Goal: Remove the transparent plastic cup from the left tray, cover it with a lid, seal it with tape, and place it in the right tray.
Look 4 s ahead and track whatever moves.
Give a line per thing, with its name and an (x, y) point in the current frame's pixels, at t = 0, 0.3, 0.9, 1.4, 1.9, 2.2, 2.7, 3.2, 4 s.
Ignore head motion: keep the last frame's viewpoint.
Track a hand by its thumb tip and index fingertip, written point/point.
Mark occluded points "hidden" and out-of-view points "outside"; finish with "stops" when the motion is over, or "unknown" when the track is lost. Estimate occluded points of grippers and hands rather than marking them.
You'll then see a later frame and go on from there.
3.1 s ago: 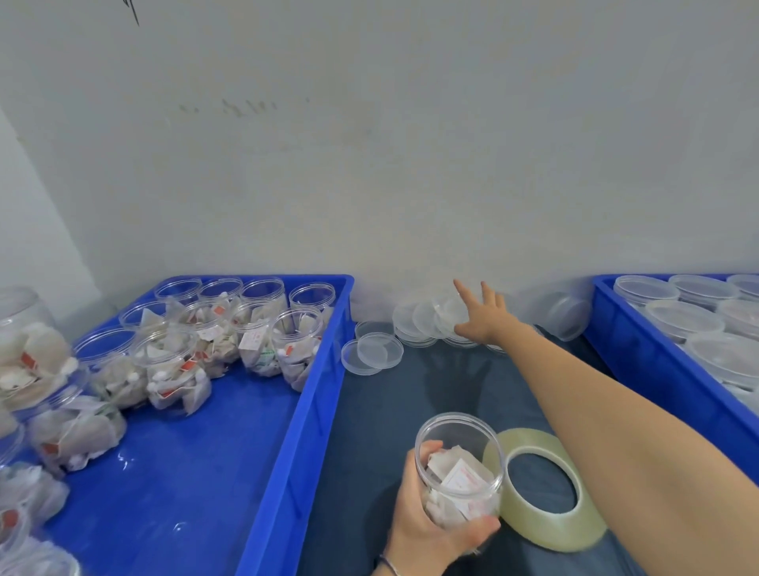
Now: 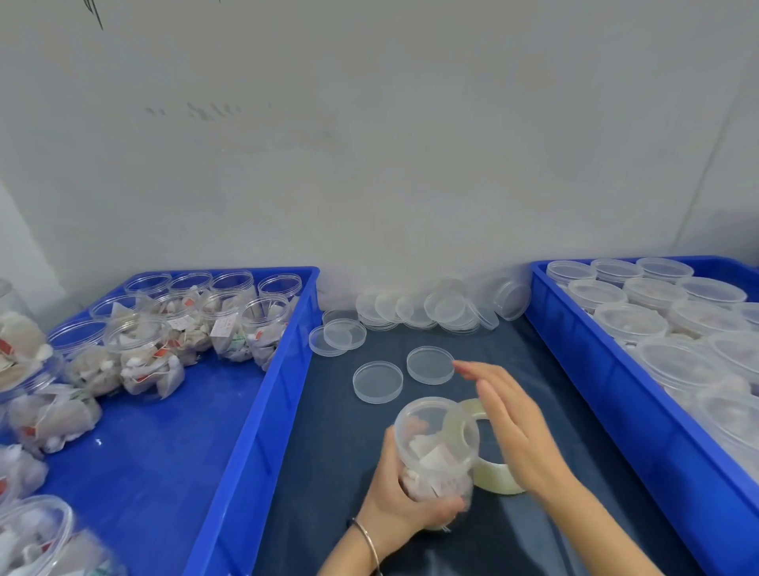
yellowish tape roll: (489, 445) (494, 444) (491, 393) (495, 407) (490, 407) (493, 408) (495, 407) (502, 409) (519, 492)

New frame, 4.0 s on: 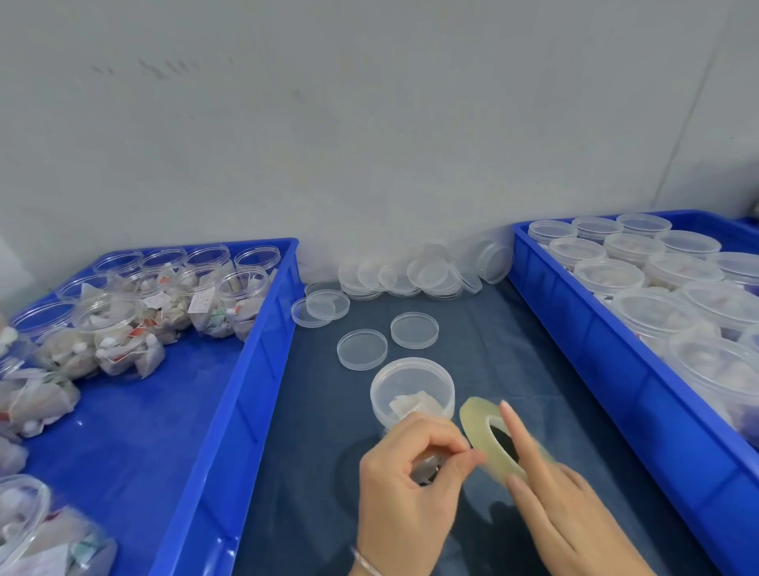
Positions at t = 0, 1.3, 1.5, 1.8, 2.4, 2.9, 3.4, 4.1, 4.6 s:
clear plastic cup with white packets: (415, 418) (415, 418) (415, 418) (415, 418) (420, 435) (418, 416) (423, 408) (422, 408) (431, 410)
translucent round lid: (412, 390) (412, 390) (412, 390) (412, 390) (421, 390) (419, 373) (423, 370) (420, 368) (433, 370)
yellowish tape roll: (500, 443) (524, 393) (518, 399) (522, 401) (521, 396) (514, 380) (518, 367) (486, 323) (475, 329)
left hand: (487, 456)/(470, 459) (400, 451)/(379, 462) (391, 456)/(374, 466) (395, 450)/(378, 459) (401, 417)/(391, 425) (389, 388)/(402, 367) (454, 409)/(414, 368) (438, 420)/(408, 372) (439, 417)/(431, 360)
right hand: (504, 472)/(503, 406) (494, 426)/(455, 383) (489, 426)/(451, 388) (494, 424)/(452, 387) (496, 416)/(465, 391) (483, 400)/(454, 376) (485, 389)/(492, 375) (466, 341)/(494, 348) (473, 347)/(487, 355)

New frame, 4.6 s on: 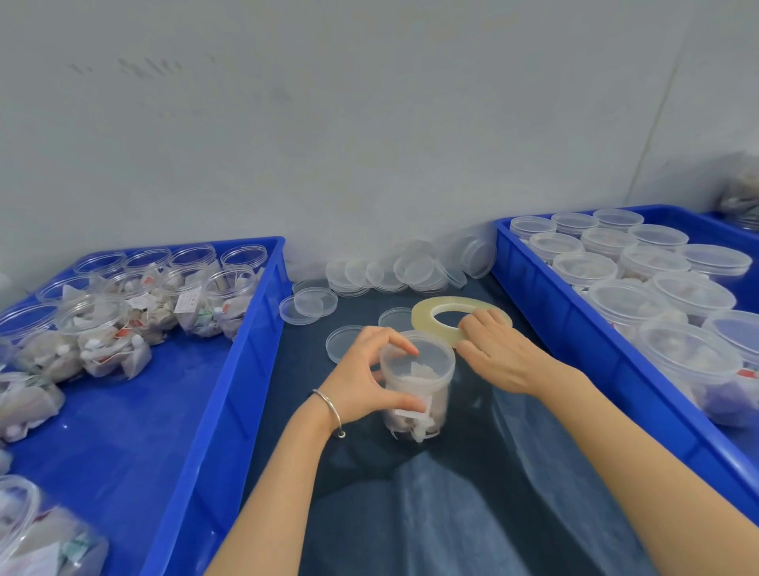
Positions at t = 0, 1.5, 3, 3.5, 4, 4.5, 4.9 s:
clear plastic cup with white packets: (416, 397) (416, 398) (412, 407) (426, 414) (429, 404) (417, 377) (396, 365)
translucent round lid: (417, 359) (414, 361) (421, 361) (431, 357) (435, 344) (419, 329) (403, 321)
yellowish tape roll: (460, 323) (470, 316) (473, 332) (478, 336) (513, 344) (510, 364) (493, 384)
left hand: (425, 406)/(417, 352) (429, 408)/(404, 341) (441, 396)/(428, 330) (454, 359)/(427, 333) (459, 349)/(427, 317) (432, 329)/(423, 305) (422, 336)/(408, 301)
right hand: (458, 339)/(471, 347) (474, 344)/(480, 346) (458, 353)/(470, 354) (454, 351)/(476, 358) (467, 353)/(488, 358) (454, 368)/(469, 399) (456, 381)/(478, 415)

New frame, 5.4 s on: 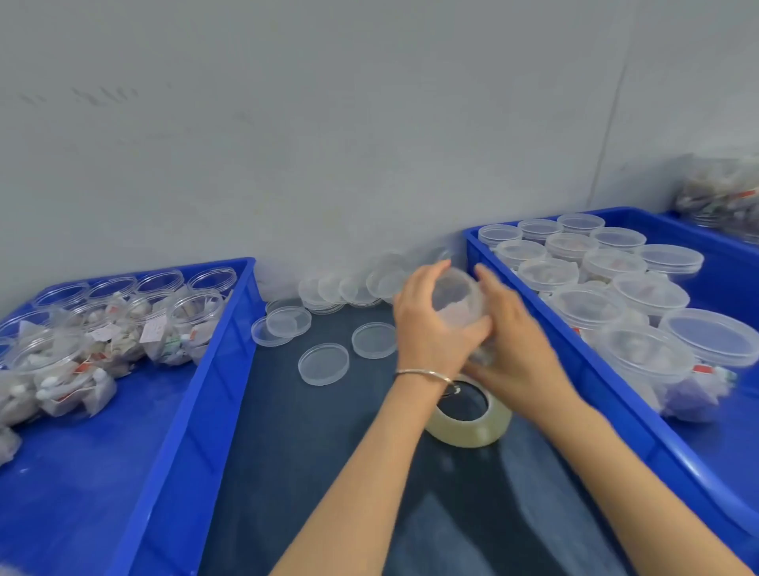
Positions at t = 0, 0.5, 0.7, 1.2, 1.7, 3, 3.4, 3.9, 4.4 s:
clear plastic cup with white packets: (463, 321) (623, 339) (609, 323) (623, 370) (638, 366) hidden hidden hidden hidden
translucent round lid: (454, 297) (609, 293) (614, 302) (627, 322) (637, 338) hidden hidden hidden hidden
clear plastic cup with white and red packets: (65, 378) (65, 378) (65, 378) (65, 378) (65, 378) (65, 378) (65, 378) (65, 378) (112, 388)
large lidded clear container with packets: (638, 371) (651, 298) (655, 300) (679, 298) (714, 405) hidden hidden hidden hidden
left hand: (491, 320)/(454, 269) (654, 296)/(623, 230) (648, 310)/(616, 249) (661, 397)/(611, 331) (633, 357)/(634, 343) (107, 377)/(109, 363) (100, 408)/(72, 388) (111, 386)/(64, 339) (88, 362)/(87, 371)
right hand: (442, 360)/(481, 265) (619, 309)/(694, 215) (655, 287)/(705, 209) (699, 286)/(712, 246) (745, 491)/(730, 371) (104, 445)/(103, 421) (102, 476)/(99, 445) (97, 477)/(87, 450) (97, 471)/(87, 442)

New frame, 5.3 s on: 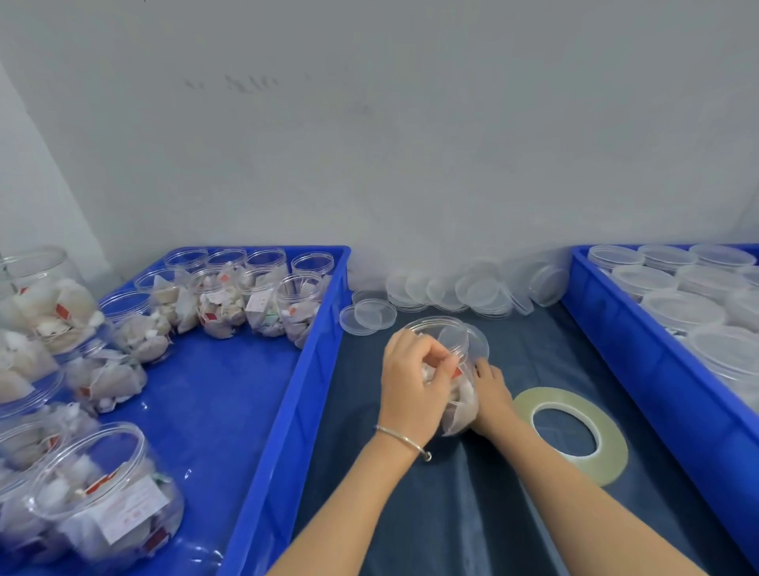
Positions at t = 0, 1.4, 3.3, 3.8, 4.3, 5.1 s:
translucent round lid: (466, 346) (481, 391) hidden (492, 397) (499, 396) (506, 397)
clear plastic cup with white and red packets: (446, 386) (480, 427) hidden hidden (491, 432) (493, 435)
left hand: (452, 360)/(447, 368) (522, 442)/(483, 375) unknown
right hand: (452, 393)/(462, 363) (459, 379)/(458, 342) (462, 401)/(459, 391) (466, 415)/(454, 408) (581, 396)/(572, 373) (468, 395)/(453, 365)

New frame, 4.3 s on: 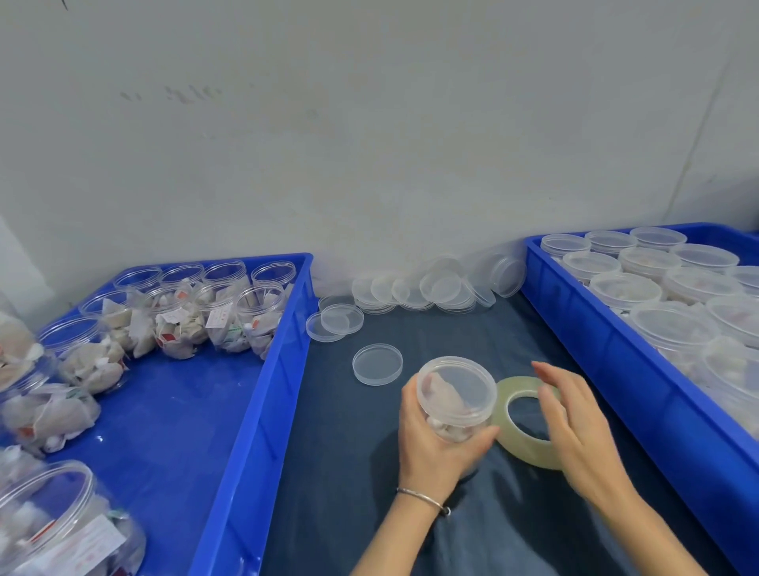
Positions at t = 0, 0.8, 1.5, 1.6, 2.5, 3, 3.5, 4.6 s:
yellowish tape roll: (537, 422) (537, 422) (575, 407) (552, 390) (550, 389) (595, 353) (594, 428) (580, 405)
translucent round lid: (455, 390) (458, 390) (475, 393) stops
left hand: (507, 437)/(450, 374) (473, 388)/(460, 383) (494, 374)/(489, 337) (532, 371)/(512, 323) (535, 377)/(531, 392) (524, 335)/(504, 340) (412, 433)/(401, 443) (418, 400)/(413, 401)
right hand: (536, 380)/(527, 360) (429, 391)/(414, 363) (569, 381)/(572, 413) (562, 399)/(561, 419) (521, 415)/(551, 409) (571, 399)/(565, 316) (537, 440)/(506, 379) (519, 417)/(489, 377)

